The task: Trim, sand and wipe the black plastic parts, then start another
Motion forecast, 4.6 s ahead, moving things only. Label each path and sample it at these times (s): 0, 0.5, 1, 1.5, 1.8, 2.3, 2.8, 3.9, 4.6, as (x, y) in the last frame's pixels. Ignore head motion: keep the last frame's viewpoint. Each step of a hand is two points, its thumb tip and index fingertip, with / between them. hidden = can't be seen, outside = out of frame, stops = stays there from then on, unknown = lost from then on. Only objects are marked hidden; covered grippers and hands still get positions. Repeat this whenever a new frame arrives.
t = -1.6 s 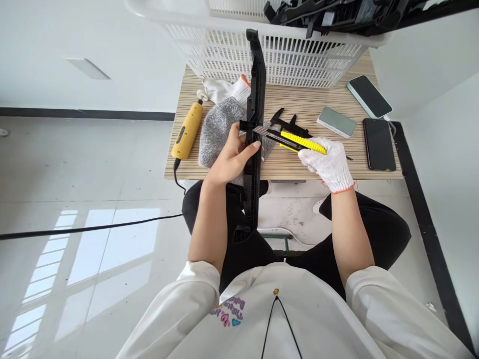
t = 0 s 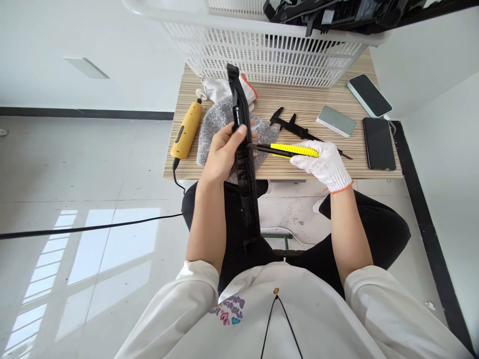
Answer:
long black plastic part: (244, 158) (243, 163) (250, 180) (248, 179) (249, 176) (249, 176) (254, 178) (250, 175) hidden
yellow utility knife: (287, 150) (286, 153) (288, 154) (284, 153) (282, 158) (280, 156) (282, 148) (279, 157) (282, 148)
left hand: (244, 126)/(253, 124) (228, 119)/(244, 132) (255, 150)/(248, 128) (239, 124)/(242, 125) (234, 122)/(242, 130) (227, 122)/(249, 133) (237, 121)/(248, 128) (236, 118)/(248, 122) unknown

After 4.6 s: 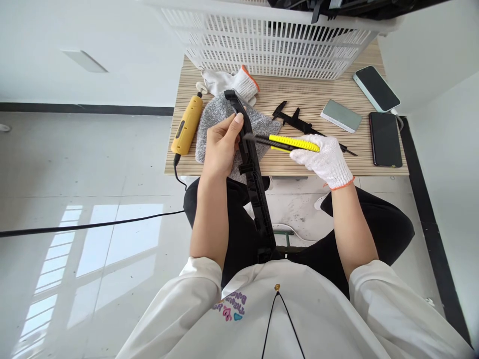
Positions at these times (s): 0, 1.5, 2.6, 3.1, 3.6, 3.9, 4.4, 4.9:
long black plastic part: hidden (255, 178) (252, 181) (252, 165) (252, 176) (256, 168) (255, 154) (243, 145)
yellow utility knife: (285, 144) (285, 142) (293, 147) (286, 153) (286, 151) (288, 143) (293, 152) (288, 155)

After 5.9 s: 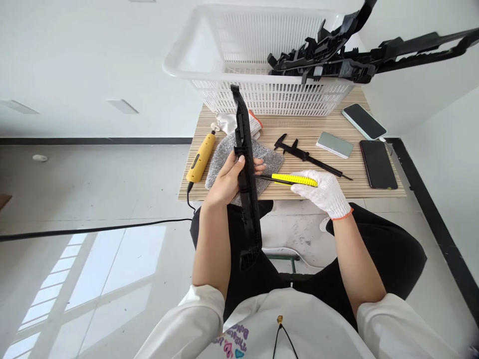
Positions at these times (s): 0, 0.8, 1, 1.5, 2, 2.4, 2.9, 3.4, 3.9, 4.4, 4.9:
long black plastic part: (247, 177) (248, 175) (248, 175) (249, 174) (250, 173) (251, 173) (257, 160) (249, 160) stops
yellow utility knife: (287, 179) (286, 180) (286, 180) (285, 176) (290, 170) (287, 168) (292, 160) (287, 182) (283, 179) (284, 178) (288, 170)
left hand: (248, 155)/(251, 155) (250, 160)/(258, 158) (250, 160)/(258, 158) (251, 160)/(256, 159) (253, 160)/(256, 160) (257, 161)/(261, 164) (267, 174)/(262, 165) (252, 157)/(253, 162) stops
right hand: (291, 187)/(289, 177) (290, 185)/(288, 175) (289, 187)/(287, 175) (289, 184)/(288, 177) (293, 177)/(291, 172) (291, 175)/(291, 168) (296, 169)/(295, 161) (290, 188)/(287, 178) (288, 184)/(286, 176) (289, 182)/(288, 175) (291, 179)/(291, 174)

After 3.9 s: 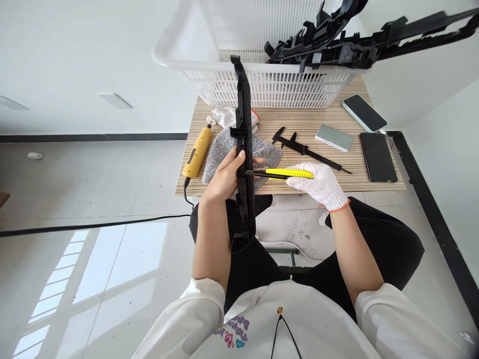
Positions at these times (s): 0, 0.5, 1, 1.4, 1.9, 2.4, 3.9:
yellow utility knife: (281, 174) (282, 172) (287, 163) (285, 165) (287, 164) (285, 168) hidden

